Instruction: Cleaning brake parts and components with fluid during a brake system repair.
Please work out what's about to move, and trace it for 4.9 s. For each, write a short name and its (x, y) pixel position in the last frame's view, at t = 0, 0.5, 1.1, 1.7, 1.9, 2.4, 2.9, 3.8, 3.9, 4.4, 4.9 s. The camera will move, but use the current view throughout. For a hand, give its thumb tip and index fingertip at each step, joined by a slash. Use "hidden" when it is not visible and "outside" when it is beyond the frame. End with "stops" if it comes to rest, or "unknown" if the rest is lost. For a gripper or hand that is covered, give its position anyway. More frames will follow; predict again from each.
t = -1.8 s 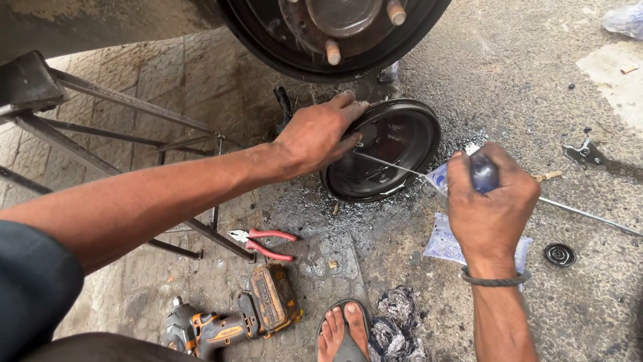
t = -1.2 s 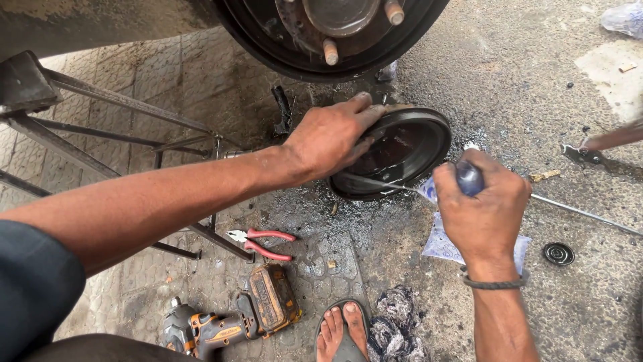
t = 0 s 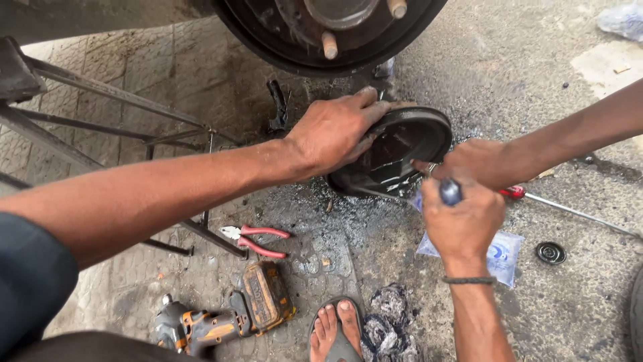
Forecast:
clear plastic water pouch with blue print: (443, 192) (494, 189) (500, 187) (531, 183) (575, 191) (546, 209) (464, 192) (453, 193) (453, 192) (447, 193) (460, 202)
left hand: (370, 140)/(385, 104) (372, 137)/(385, 108) (377, 134)/(392, 107) (375, 139)/(385, 105) (369, 135)/(383, 99) (363, 133)/(371, 109) (373, 131)/(382, 107) (371, 133)/(382, 97) (373, 131)/(382, 96) (372, 136)/(382, 101) (375, 134)/(386, 106)
right hand: (442, 174)/(445, 186) (477, 188)/(481, 178) (502, 162)/(507, 183) (544, 162)/(538, 179) (592, 171)/(572, 190) (538, 193)/(537, 207) (449, 175)/(463, 190) (442, 178)/(445, 202) (439, 179)/(442, 202) (434, 184)/(438, 205) (446, 195)/(448, 210)

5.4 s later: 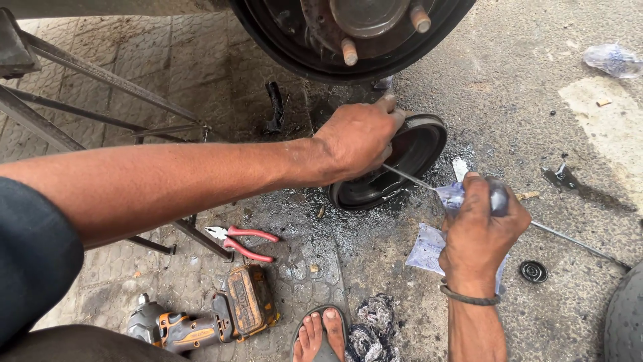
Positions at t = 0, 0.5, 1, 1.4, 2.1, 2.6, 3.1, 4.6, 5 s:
clear plastic water pouch with blue print: (476, 198) (462, 210) (513, 213) (544, 219) (542, 215) (488, 218) (469, 220) (439, 212) (439, 211)
right hand: (470, 181)/(459, 188) (457, 199)/(445, 203) (530, 197)/(522, 197) (550, 204)/(534, 205) (554, 199)/(545, 207) (529, 214)/(487, 210) (499, 207)/(473, 214) (448, 189)/(440, 207) (449, 187)/(441, 201)

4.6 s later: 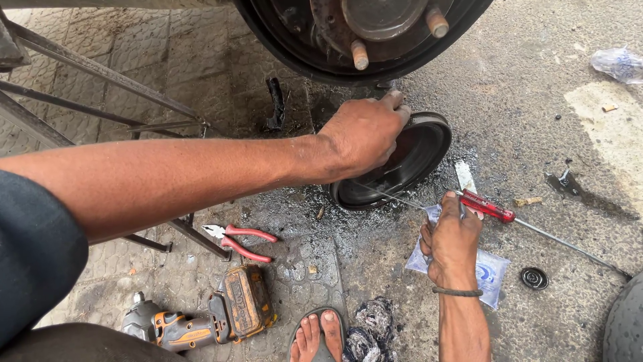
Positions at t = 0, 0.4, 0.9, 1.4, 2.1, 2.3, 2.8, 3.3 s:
black brake drum: (393, 162) (393, 162) (390, 159) (380, 157) (429, 178) (393, 159) (388, 138) (395, 149)
clear plastic water pouch with blue print: (442, 215) (442, 214) (458, 213) (557, 221) (575, 195) (585, 180) stops
left hand: (385, 137)/(395, 114) (385, 136)/(395, 114) (381, 130)/(394, 106) (373, 135)/(382, 112) (402, 174)/(456, 150) (383, 128)/(401, 117) (397, 105)/(402, 83) (397, 114)/(400, 100)
right hand: (452, 192)/(444, 210) (454, 190)/(445, 204) (482, 195)/(466, 195) (555, 211)/(562, 206) (584, 207)/outside outside outside (477, 278)/(487, 241)

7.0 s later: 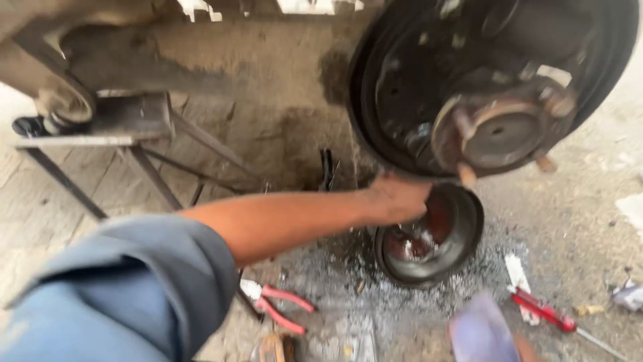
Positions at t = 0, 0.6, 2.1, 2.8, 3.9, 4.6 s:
black brake drum: (429, 233) (376, 247) (371, 244) (368, 244) (390, 258) (391, 262)
clear plastic water pouch with blue print: (482, 330) (440, 343) (432, 348) (448, 358) (517, 354) (489, 347)
left hand: (417, 203)/(417, 197) (334, 251)/(319, 268) (311, 245)/(318, 247) (328, 299)/(328, 285) (357, 263)/(390, 245) (353, 241)/(397, 233)
right hand: (481, 359)/(495, 337) (431, 316)/(439, 331) (423, 307)/(415, 322) (432, 321)/(427, 354) (499, 318)/(490, 333) (476, 316)/(467, 315)

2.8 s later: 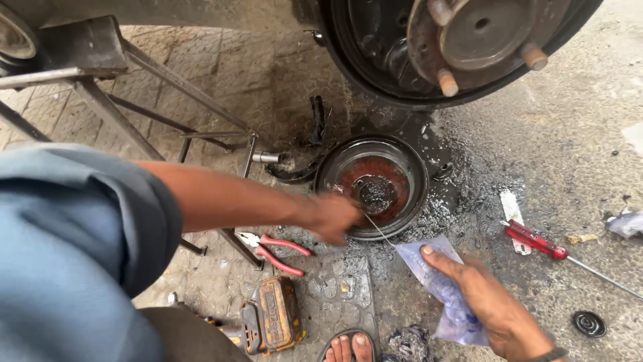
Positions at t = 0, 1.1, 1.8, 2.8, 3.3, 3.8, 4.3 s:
black brake drum: (372, 187) (395, 200) (395, 204) (395, 202) (397, 200) (396, 183) (398, 204)
clear plastic water pouch with blue print: (446, 287) (515, 281) (487, 274) (480, 282) (471, 280) (454, 280) (439, 266)
left hand: (332, 239)/(334, 228) (362, 206)/(395, 189) (357, 184)/(402, 175) (367, 251)/(356, 250) (362, 254)/(377, 235) (355, 243)/(356, 237) (348, 244)/(355, 232)
right hand: (432, 253)/(427, 284) (499, 247)/(491, 264) (474, 244)/(468, 247) (474, 244)/(463, 250) (454, 240)/(444, 258) (442, 243)/(472, 249) outside/(629, 56)

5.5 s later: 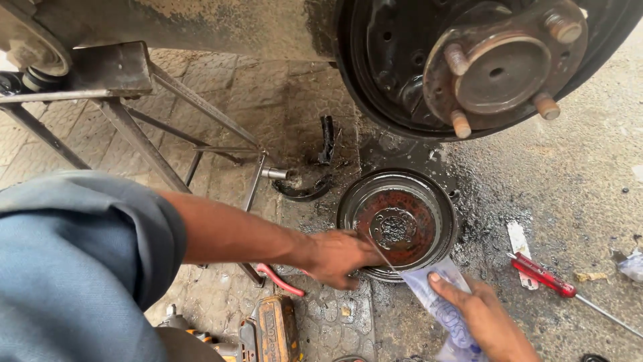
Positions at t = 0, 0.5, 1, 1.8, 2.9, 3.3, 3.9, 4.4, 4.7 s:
clear plastic water pouch with blue print: (447, 304) (447, 287) (464, 292) (485, 294) (482, 305) (492, 305) (498, 292) (486, 302) (479, 298)
left hand: (351, 285)/(387, 258) (319, 237)/(358, 226) (338, 182)/(377, 191) (386, 225)/(430, 194) (370, 206)/(404, 205) (394, 296)/(387, 263) (340, 231)/(370, 228) (430, 188)/(457, 184) (433, 190)/(457, 187)
right hand: (435, 277)/(442, 284) (443, 258)/(438, 258) (463, 259)/(457, 261) (483, 308)/(474, 327) (474, 270)/(473, 279) (476, 269)/(479, 291) (488, 259)/(488, 275) (473, 272)/(475, 283) (465, 267)/(467, 276)

